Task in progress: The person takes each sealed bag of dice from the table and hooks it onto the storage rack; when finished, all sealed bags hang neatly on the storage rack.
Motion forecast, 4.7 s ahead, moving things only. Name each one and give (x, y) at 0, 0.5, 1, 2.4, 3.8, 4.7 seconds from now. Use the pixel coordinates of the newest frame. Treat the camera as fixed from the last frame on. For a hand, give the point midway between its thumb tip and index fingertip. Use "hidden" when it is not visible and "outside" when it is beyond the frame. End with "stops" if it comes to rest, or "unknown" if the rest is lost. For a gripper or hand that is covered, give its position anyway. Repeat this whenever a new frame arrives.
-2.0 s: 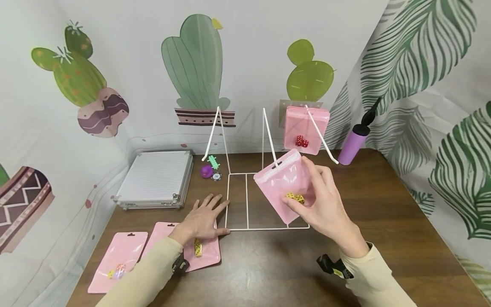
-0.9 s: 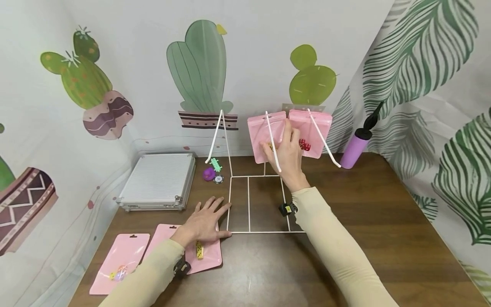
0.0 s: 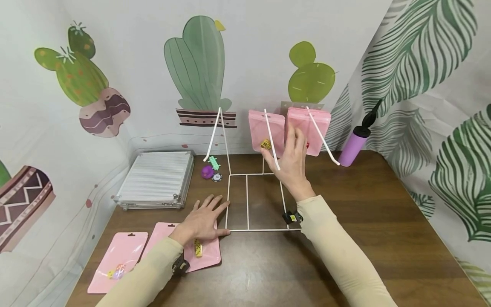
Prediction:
right hand: (276, 136) (282, 154) (292, 169) (301, 206) (302, 210) (301, 211)

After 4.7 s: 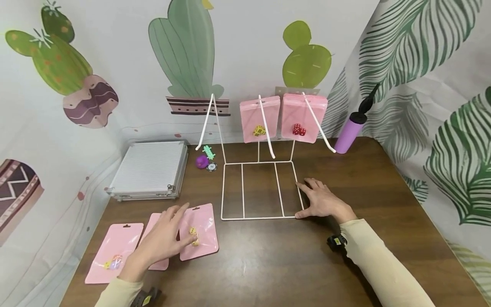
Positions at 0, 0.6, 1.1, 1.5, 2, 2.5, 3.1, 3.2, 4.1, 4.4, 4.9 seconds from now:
pink bag of yellow dice: (198, 232) (198, 232) (198, 232) (197, 232) (199, 233) (201, 234) (203, 233) (203, 234) (204, 233) (207, 231) (222, 223)
left hand: (192, 221) (187, 221) (189, 221) (193, 223) (194, 226) (195, 227) (196, 226) (197, 225) (198, 224) (201, 222) (216, 216)

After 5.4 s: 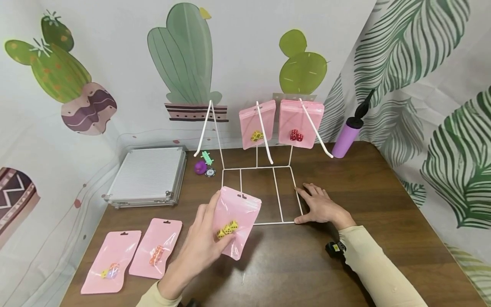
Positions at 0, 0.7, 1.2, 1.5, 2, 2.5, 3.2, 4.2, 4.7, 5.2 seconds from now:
pink bag of yellow dice: (234, 223) (257, 208) (264, 197) (266, 193) (266, 190) (266, 174) (258, 129) stops
left hand: (228, 215) (250, 201) (255, 189) (256, 186) (257, 183) (258, 167) (252, 127) (249, 144) (238, 165) (213, 197)

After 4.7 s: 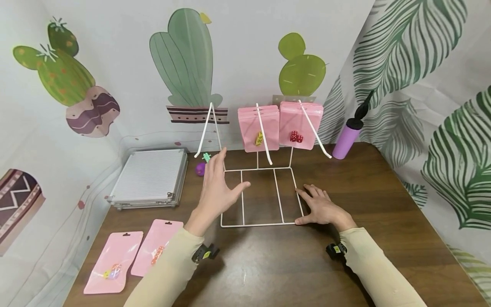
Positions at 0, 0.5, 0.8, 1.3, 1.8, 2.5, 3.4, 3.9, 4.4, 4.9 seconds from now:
pink bag of orange dice: (156, 247) (156, 247) (156, 247) (156, 247) (156, 247) (159, 247) (161, 248) (161, 248) (165, 248) (167, 246)
left hand: (238, 165) (214, 197) (199, 209) (182, 224) (162, 234) (154, 238) (155, 240) (155, 240) (158, 240) (161, 236)

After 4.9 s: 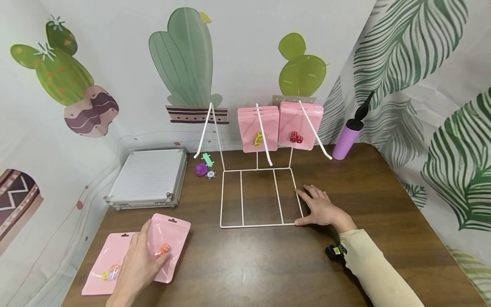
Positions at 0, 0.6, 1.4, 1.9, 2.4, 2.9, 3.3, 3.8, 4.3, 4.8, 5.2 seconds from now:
pink bag of orange dice: (166, 247) (175, 235) (200, 206) (197, 195) (194, 187) (195, 183) (199, 179) (209, 142) (212, 129) stops
left hand: (159, 237) (168, 226) (192, 200) (188, 188) (184, 179) (187, 175) (192, 170) (204, 135) (207, 123) (205, 125) (204, 128)

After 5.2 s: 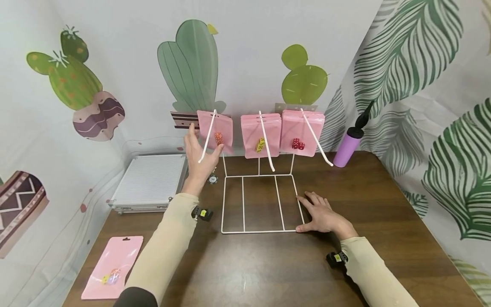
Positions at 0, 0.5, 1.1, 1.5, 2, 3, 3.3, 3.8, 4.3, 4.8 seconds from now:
pink bag of multicolored dice: (113, 267) (113, 267) (113, 267) (113, 267) (113, 267) (117, 264) (117, 265) (118, 265) (118, 264) (121, 254)
left hand: (208, 134) (197, 149) (166, 190) (151, 209) (137, 221) (113, 256) (114, 258) (112, 260) (110, 258) (110, 248)

